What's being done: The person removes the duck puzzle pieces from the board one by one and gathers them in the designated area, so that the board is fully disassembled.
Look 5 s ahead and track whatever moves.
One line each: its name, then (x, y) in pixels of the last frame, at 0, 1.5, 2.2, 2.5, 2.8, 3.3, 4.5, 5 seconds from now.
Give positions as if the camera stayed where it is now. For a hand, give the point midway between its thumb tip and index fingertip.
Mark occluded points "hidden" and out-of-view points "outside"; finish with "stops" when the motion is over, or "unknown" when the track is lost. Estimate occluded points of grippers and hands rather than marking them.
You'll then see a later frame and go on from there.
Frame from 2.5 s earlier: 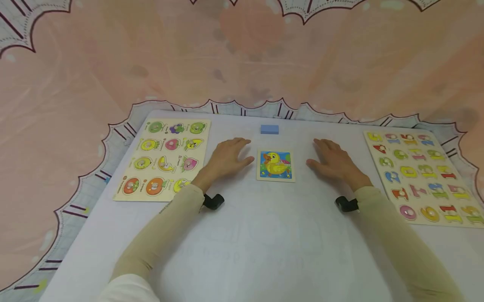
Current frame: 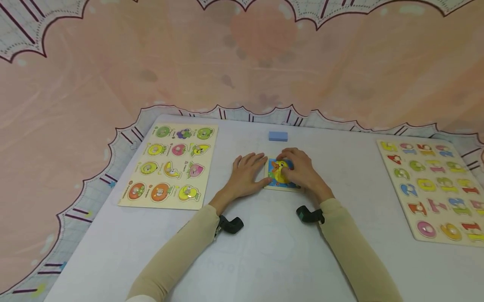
right hand: (276, 165) (269, 163) (268, 164) (268, 164) (268, 164) (267, 166) (266, 167) (263, 168)

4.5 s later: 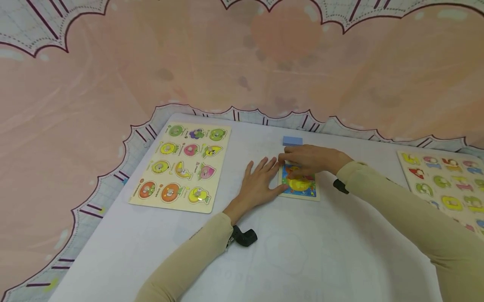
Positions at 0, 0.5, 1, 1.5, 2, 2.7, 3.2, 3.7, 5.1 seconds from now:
blue jigsaw piece with orange beak: (287, 169) (288, 170) (289, 168) (289, 167) (289, 168) (298, 166) (296, 167) (296, 167) (282, 161)
right hand: (279, 172) (276, 173) (277, 171) (283, 169) (285, 168) (290, 168) (290, 167) (289, 164) (277, 159)

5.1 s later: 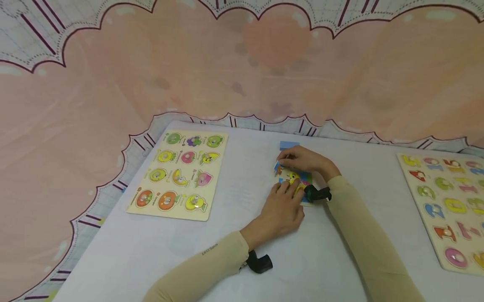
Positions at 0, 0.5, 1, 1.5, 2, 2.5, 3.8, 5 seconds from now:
blue jigsaw piece with orange beak: (278, 165) (296, 165) (318, 171) (329, 176) stops
yellow duck head jigsaw piece: (292, 175) (292, 175) (292, 175) (292, 175) (292, 175) (292, 175) (294, 177) (304, 173)
right hand: (274, 163) (289, 159) (311, 165) (322, 171) (322, 170) (317, 169) (288, 173) (297, 168)

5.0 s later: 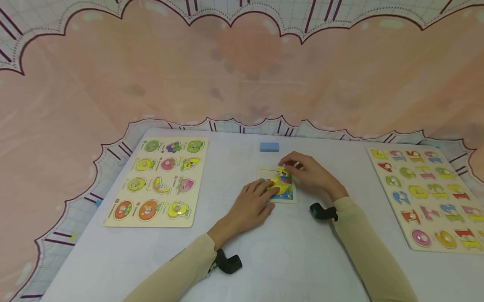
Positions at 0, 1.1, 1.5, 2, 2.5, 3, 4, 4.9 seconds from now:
yellow duck head jigsaw piece: (283, 172) (314, 173) (321, 174) stops
right hand: (277, 167) (307, 167) (314, 168) (316, 168) (313, 166) (298, 168) (281, 178) (280, 172)

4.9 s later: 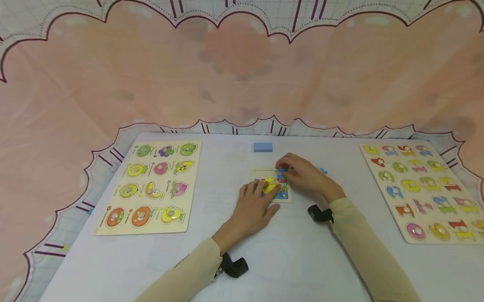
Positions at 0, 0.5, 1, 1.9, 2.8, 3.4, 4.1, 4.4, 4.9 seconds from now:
blue and green corner jigsaw piece: (281, 174) (285, 174) (299, 172) (319, 171) (335, 173) stops
left hand: (275, 195) (275, 196) (274, 195) (274, 195) (274, 195) (261, 184) (255, 182) unknown
right hand: (274, 172) (279, 172) (291, 168) (310, 166) (325, 168) (327, 168) (310, 163) (290, 170) (266, 177)

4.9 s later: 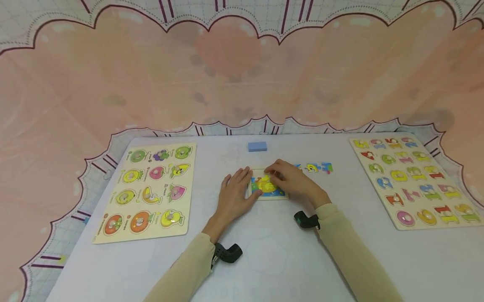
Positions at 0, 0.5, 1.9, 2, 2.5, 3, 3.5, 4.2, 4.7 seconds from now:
blue and yellow duck chest jigsaw piece: (256, 183) (256, 183) (258, 183) (258, 183) (266, 178) (277, 175) (287, 177) (297, 178) (299, 180)
right hand: (262, 176) (257, 180) (257, 182) (257, 181) (265, 176) (277, 173) (287, 174) (295, 175) (297, 176)

